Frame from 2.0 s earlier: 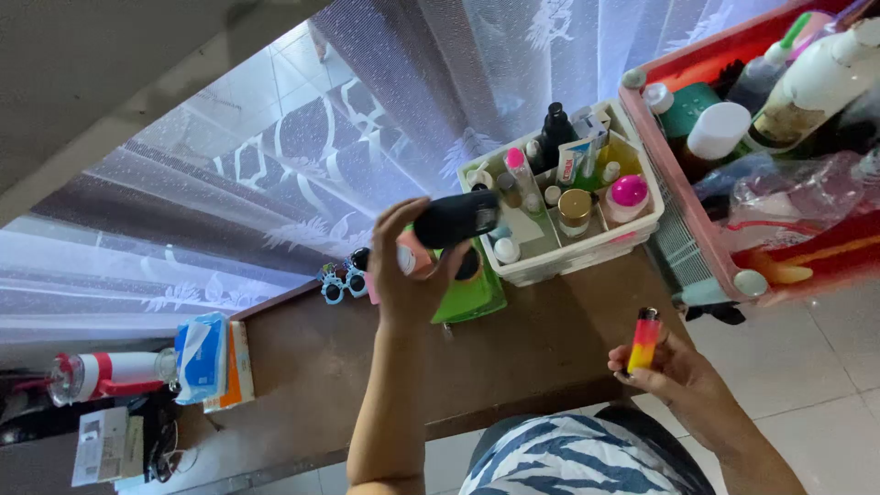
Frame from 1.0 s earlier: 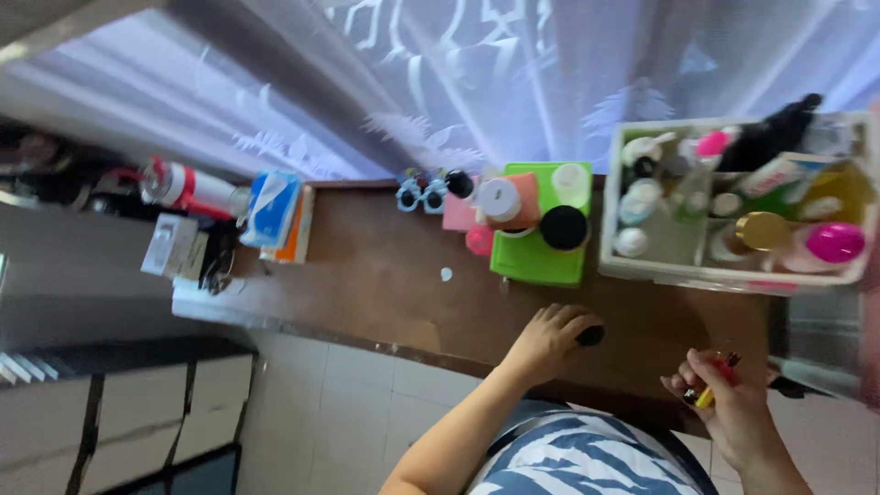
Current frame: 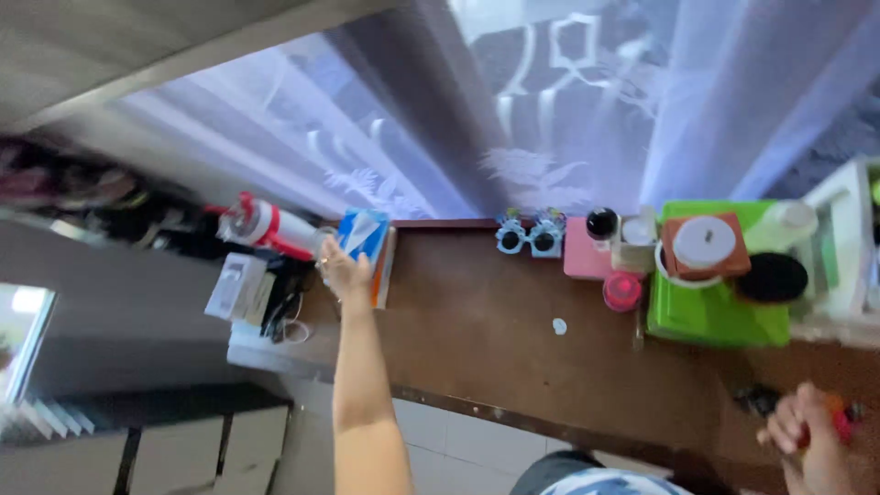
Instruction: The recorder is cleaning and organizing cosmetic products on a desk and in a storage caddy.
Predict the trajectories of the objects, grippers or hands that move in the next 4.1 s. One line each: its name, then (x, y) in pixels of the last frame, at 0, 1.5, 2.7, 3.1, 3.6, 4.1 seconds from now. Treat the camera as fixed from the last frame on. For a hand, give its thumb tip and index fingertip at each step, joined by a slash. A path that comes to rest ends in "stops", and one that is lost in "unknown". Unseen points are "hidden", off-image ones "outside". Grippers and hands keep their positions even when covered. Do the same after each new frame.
red and yellow lighter: (839, 417) (759, 438) (757, 453) (761, 441) (786, 464) (807, 472)
white tissue: (355, 234) (572, 205) (548, 363) (417, 303) (578, 298) (584, 345)
left hand: (361, 253)/(327, 234) (584, 242)/(609, 213) (540, 402)/(555, 390) (413, 321)/(423, 314) (609, 340)/(611, 305) (598, 370)/(614, 338)
right hand: (808, 401)/(804, 436) (733, 407)/(717, 430) (737, 423)/(721, 446) (734, 409)/(722, 430) (764, 435)/(747, 450) (793, 437)/(772, 450)

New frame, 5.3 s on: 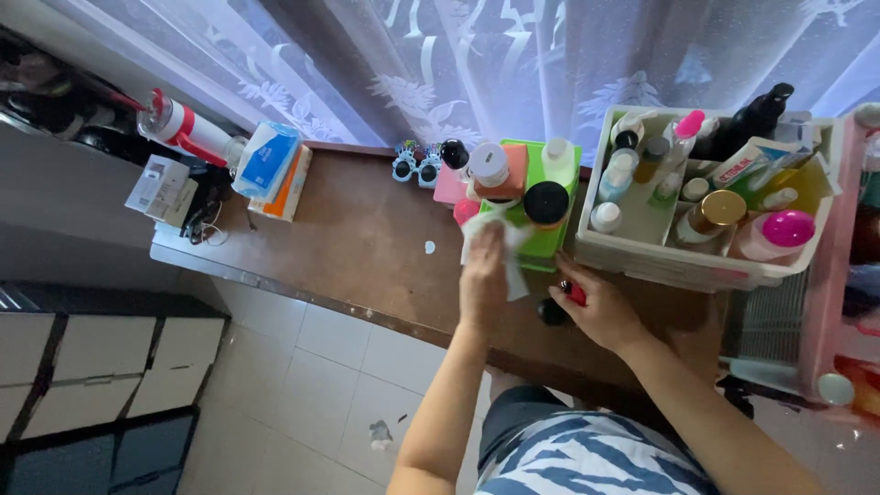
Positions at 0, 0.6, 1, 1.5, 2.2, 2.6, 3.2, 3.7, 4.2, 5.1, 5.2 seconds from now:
red and yellow lighter: (573, 292) (676, 284) (696, 301) (690, 298) (687, 303) (687, 298) (686, 295) (688, 303) (654, 344) stops
white tissue: (495, 250) (557, 278) (626, 224) (595, 247) (585, 242) (586, 247) (593, 240) (654, 236) (585, 290) (623, 301) (654, 320)
left hand: (494, 261)/(498, 225) (532, 274)/(538, 242) (669, 259)/(658, 216) (665, 268)/(656, 232) (657, 249)/(648, 200) (655, 268)/(656, 202) (650, 245)/(652, 209) (632, 249)/(655, 238) (576, 269)/(570, 258) (608, 297)/(598, 277) (636, 318)/(637, 300)
right hand: (552, 292)/(559, 257) (642, 275)/(646, 277) (681, 300)/(693, 259) (681, 309)/(691, 254) (678, 305)/(689, 250) (676, 304)/(686, 251) (674, 302)/(685, 248) (677, 309)/(689, 251) (647, 352)/(656, 330) (670, 341)/(678, 316) (673, 362)/(670, 334)

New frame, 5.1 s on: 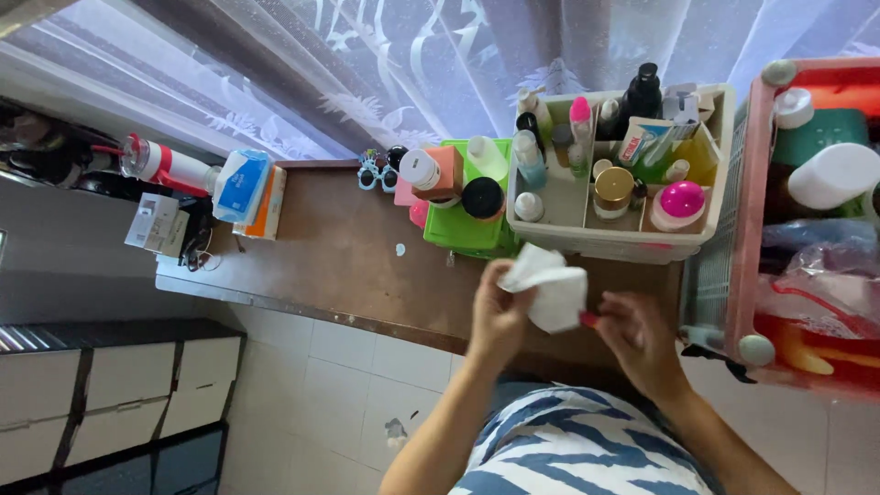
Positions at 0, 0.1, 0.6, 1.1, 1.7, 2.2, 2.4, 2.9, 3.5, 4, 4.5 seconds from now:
white tissue: (547, 287) (579, 303) (632, 287) (589, 206) (585, 215) hidden hidden hidden hidden hidden hidden
light blue spray bottle: (529, 158) (529, 158) (529, 158) (449, 146) (480, 115) (438, 104) (433, 104) (442, 104) (490, 110) (532, 102) (540, 87)
slim black tube: (528, 127) (528, 127) (528, 127) (528, 127) (517, 113) (490, 108) (487, 110) (495, 114) hidden hidden hidden
left hand: (533, 285)/(524, 267) (556, 303)/(553, 286) (546, 174)/(515, 140) (464, 161)/(447, 146) (533, 135)/(514, 113) (501, 122)/(486, 101) (499, 124)/(483, 103) (502, 121)/(491, 101) (531, 133)/(522, 108) (564, 141)/(563, 100) (546, 126)/(557, 93)
right hand: (604, 322)/(612, 298) (603, 342)/(602, 315) (629, 308)/(655, 307) (575, 224)/(575, 192) (584, 220)/(571, 187) (568, 194)/(559, 184) (564, 198)/(570, 198) (570, 205)/(567, 202) (565, 200)/(565, 204) (559, 195)/(560, 195) (571, 204)/(567, 206)

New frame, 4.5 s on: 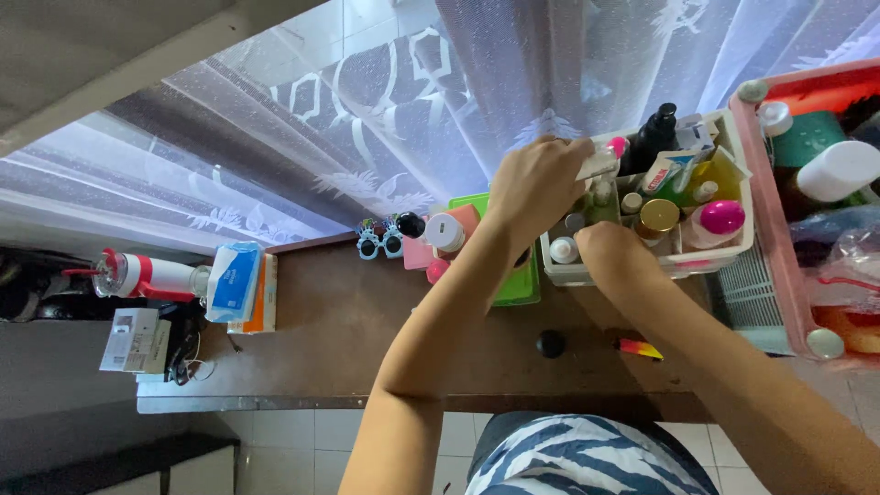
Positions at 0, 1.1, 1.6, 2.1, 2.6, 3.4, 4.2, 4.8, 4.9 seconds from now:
white tissue: hidden hidden (639, 269) (649, 291) (594, 322) (477, 329) stops
light blue spray bottle: (598, 165) (591, 212) (582, 215) (545, 250) (547, 335) (424, 341) (420, 334) stops
amber perfume vial with silver cap: hidden hidden hidden hidden hidden hidden (615, 250) (606, 313) (611, 323)
left hand: (580, 187)/(586, 155) (572, 210)/(580, 199) (564, 222)/(579, 199) (574, 250)/(572, 227) (592, 366)/(583, 309) (442, 335)/(427, 329) (430, 333)/(382, 335) (574, 339)/(559, 305) (576, 345)/(570, 317)
right hand: (597, 246)/(593, 249) (600, 260)/(601, 262) (672, 273)/(664, 255) (679, 292)/(661, 272) (620, 321)/(613, 305) (566, 258)/(584, 230) (654, 249)/(663, 220) (658, 320)/(659, 290) (669, 329)/(667, 309)

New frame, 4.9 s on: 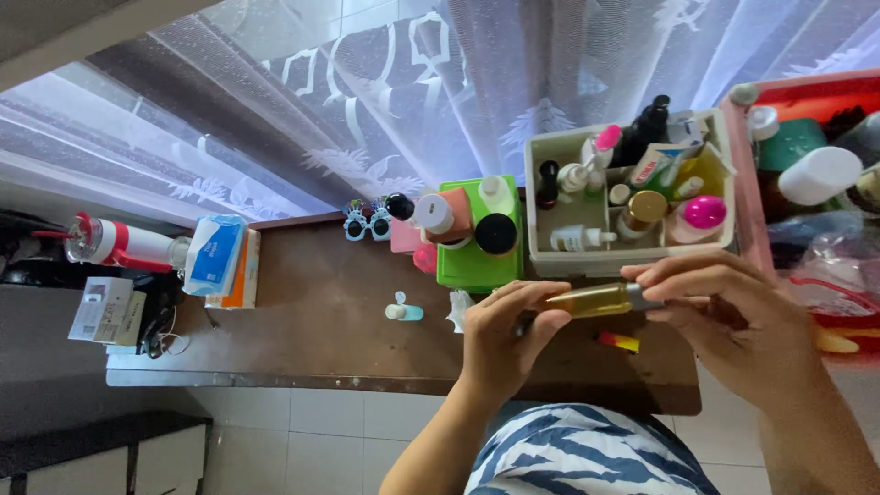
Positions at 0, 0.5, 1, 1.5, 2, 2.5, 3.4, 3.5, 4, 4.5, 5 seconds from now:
amber perfume vial with silver cap: (600, 298) (640, 319) (677, 354) outside hidden hidden hidden hidden hidden hidden hidden
left hand: (566, 316)/(561, 289) (609, 336)/(600, 306) (657, 372)/(676, 342) (707, 385)/(698, 306) (728, 394)/(738, 328) (733, 387)/(746, 323) (729, 373)/(744, 323) (731, 373)/(745, 324) (733, 373)/(747, 324) (613, 271)/(617, 253) (593, 241)/(592, 221)
right hand: (657, 302)/(657, 282) (710, 318)/(694, 276) (711, 344)/(689, 373) outside outside outside outside outside outside outside (748, 398)/(773, 389)

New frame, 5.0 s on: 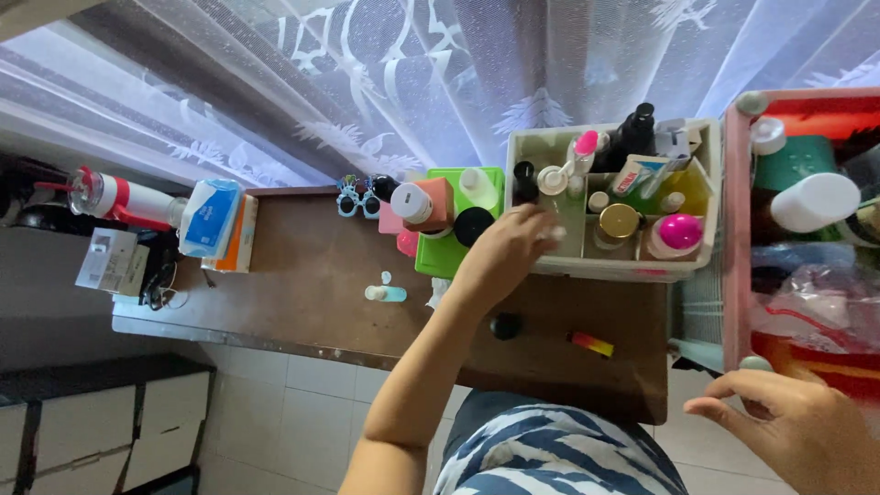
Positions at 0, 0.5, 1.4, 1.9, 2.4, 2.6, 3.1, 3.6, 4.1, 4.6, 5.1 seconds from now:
small white dropper bottle: (550, 234) (478, 218) (540, 219) stops
green bottle with white pump: (553, 180) (553, 180) (553, 180) (553, 180) (531, 182) (531, 195) (530, 196) (536, 200) (537, 200) (533, 203) (533, 195)
clear spray bottle with pink cap: (582, 153) (582, 153) (582, 153) (582, 153) (557, 157) (556, 169) (560, 172) (565, 180) (564, 180) (561, 182) (559, 174)
left hand: (553, 247)/(555, 226) (471, 229)/(460, 210) (511, 178)/(514, 155) (525, 153)/(520, 155) (520, 173)/(514, 177) (529, 183)/(521, 184) (536, 178)/(532, 181) (531, 170)/(525, 176) (541, 182)/(539, 184) (536, 177)/(538, 178) (523, 122)/(525, 120)
right hand: (691, 420)/(719, 414) (625, 407)/(639, 404) (620, 351)/(637, 338) (555, 218)/(563, 169) (534, 212)/(542, 180) (541, 216)/(540, 186) (525, 215)/(542, 190) (537, 223)/(551, 198) (529, 218)/(548, 196) (526, 221)/(547, 197) (530, 210)/(547, 191)

